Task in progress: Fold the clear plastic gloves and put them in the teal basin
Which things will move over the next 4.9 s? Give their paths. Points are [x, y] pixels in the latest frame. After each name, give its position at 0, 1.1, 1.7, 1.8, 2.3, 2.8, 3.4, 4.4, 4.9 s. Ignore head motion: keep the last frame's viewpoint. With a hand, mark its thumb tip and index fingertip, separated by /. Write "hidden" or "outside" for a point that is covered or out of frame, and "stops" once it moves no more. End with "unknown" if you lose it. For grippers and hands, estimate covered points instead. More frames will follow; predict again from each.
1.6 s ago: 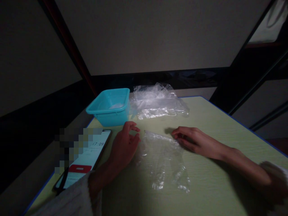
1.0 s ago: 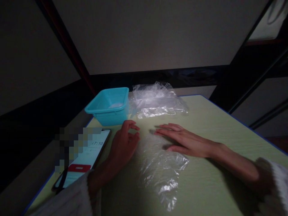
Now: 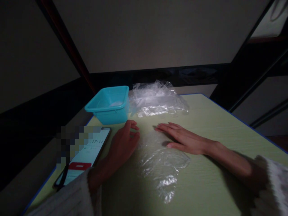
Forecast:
clear plastic glove: [162, 161] [158, 145] [158, 146] [158, 146] [158, 147] [161, 146] stops
left hand: [137, 132]/[137, 127] [136, 130]/[136, 126] [142, 135]/[144, 127] [142, 136]/[145, 127] [143, 137]/[144, 127] [157, 148]/[156, 131] [155, 153]/[150, 130] [152, 151]/[155, 134] [152, 151]/[157, 136]
right hand: [166, 148]/[156, 129] [167, 144]/[162, 122] [169, 153]/[162, 127] unknown

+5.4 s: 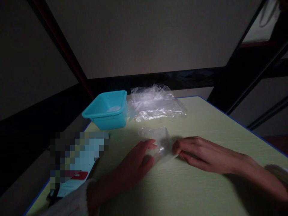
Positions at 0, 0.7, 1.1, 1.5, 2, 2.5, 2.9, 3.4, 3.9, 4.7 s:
clear plastic glove: [159, 147] [159, 150] [156, 150] [154, 145] [153, 133] [154, 137] [158, 142] [162, 147] [164, 147] [167, 147]
left hand: [152, 158]/[157, 146] [151, 155]/[154, 142] [140, 145]/[144, 137] [135, 143]/[140, 137] [133, 137]/[136, 132] [138, 143]/[138, 134] [139, 143]/[140, 136] [146, 148]/[150, 137] [152, 160]/[157, 144] [152, 161]/[157, 165]
right hand: [180, 156]/[178, 162] [176, 152]/[171, 153] [176, 153]/[168, 153] [175, 149]/[170, 152] [168, 130]/[170, 135] [170, 132]/[170, 136] [174, 135]/[173, 138] [173, 136]/[178, 140] [179, 138]/[181, 141] [183, 136]/[180, 142]

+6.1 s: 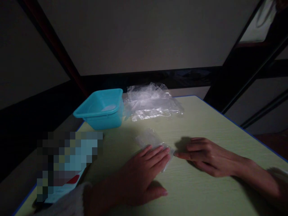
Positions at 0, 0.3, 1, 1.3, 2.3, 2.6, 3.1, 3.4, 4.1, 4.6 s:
left hand: [168, 196]/[174, 158] [168, 197]/[174, 158] [168, 199]/[175, 160] [167, 199]/[174, 163] stops
right hand: [189, 160]/[173, 157] [189, 159]/[172, 157] [187, 158]/[174, 160] [189, 157]/[174, 157] [187, 159]/[168, 155] [183, 162]/[168, 159] stops

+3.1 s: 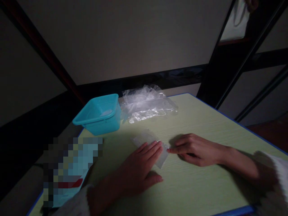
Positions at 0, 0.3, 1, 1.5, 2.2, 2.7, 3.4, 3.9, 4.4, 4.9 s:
right hand: [178, 155]/[164, 155] [179, 155]/[166, 156] [178, 154]/[165, 154] [178, 154]/[165, 155] [179, 154]/[165, 154] [161, 155]/[145, 145] [155, 147]/[144, 132] [155, 138]/[144, 129] [161, 149]/[150, 129] [165, 154]/[151, 128]

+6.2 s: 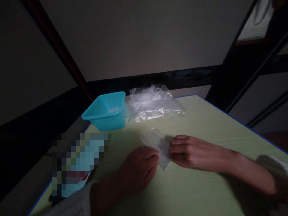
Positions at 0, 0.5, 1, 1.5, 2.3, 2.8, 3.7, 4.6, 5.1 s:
clear plastic glove: [158, 148] [158, 148] [158, 147] [157, 145] [164, 150] [170, 151] [166, 150] [161, 148] [159, 145]
left hand: [156, 162]/[162, 162] [159, 166]/[161, 162] [159, 162]/[160, 163] [159, 158]/[160, 161] [157, 158]/[161, 149] [167, 168]/[171, 163] [163, 149]/[159, 153] [158, 146]/[152, 149] [156, 142]/[153, 144]
right hand: [171, 159]/[178, 163] [173, 157]/[178, 164] [173, 157]/[177, 163] [169, 160]/[172, 161] [178, 145]/[176, 150] [172, 126]/[176, 132] [166, 129]/[171, 134] [165, 148]/[170, 137] [164, 147]/[168, 138]

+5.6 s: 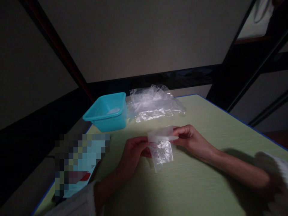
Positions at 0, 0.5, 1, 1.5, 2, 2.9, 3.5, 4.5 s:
clear plastic glove: [161, 148] [165, 150] [162, 148] [162, 147] [163, 148] [162, 138] [163, 142] [168, 155]
left hand: [151, 142]/[153, 142] [152, 140]/[147, 134] [154, 145]/[146, 131] [155, 145]/[146, 131] [155, 145]/[146, 131] [157, 147]/[148, 133] [158, 151]/[151, 128] [162, 162]/[165, 149]
right hand: [168, 143]/[170, 144] [170, 138]/[165, 138] [170, 135]/[170, 130] [169, 135]/[173, 134] [171, 132]/[164, 128] [167, 135]/[166, 124] [166, 139]/[164, 125] [168, 146]/[163, 123]

